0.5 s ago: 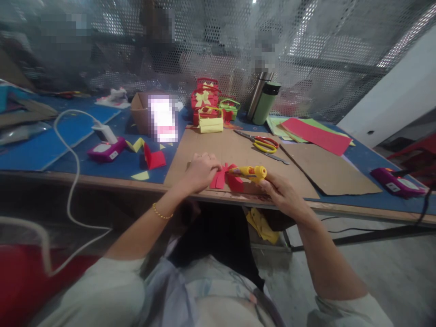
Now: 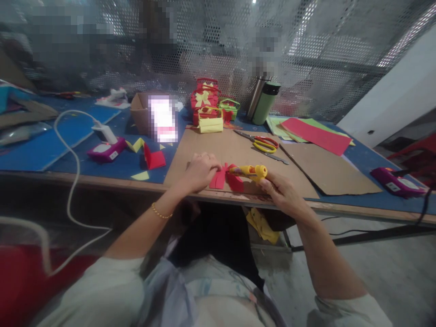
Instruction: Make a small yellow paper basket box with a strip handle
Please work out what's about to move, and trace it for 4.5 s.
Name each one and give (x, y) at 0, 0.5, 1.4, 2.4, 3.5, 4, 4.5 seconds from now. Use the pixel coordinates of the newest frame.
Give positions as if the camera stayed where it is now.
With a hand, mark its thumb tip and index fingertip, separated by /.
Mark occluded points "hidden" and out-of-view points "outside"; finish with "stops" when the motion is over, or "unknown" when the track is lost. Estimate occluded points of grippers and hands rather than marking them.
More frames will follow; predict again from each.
small red paper strip: (213, 183) (213, 183) (212, 179) (222, 168) hidden hidden hidden
left hand: (216, 168)/(221, 173) (210, 188)/(213, 176) (212, 178)/(215, 182) (222, 166)/(223, 163) (219, 168)/(224, 168) stops

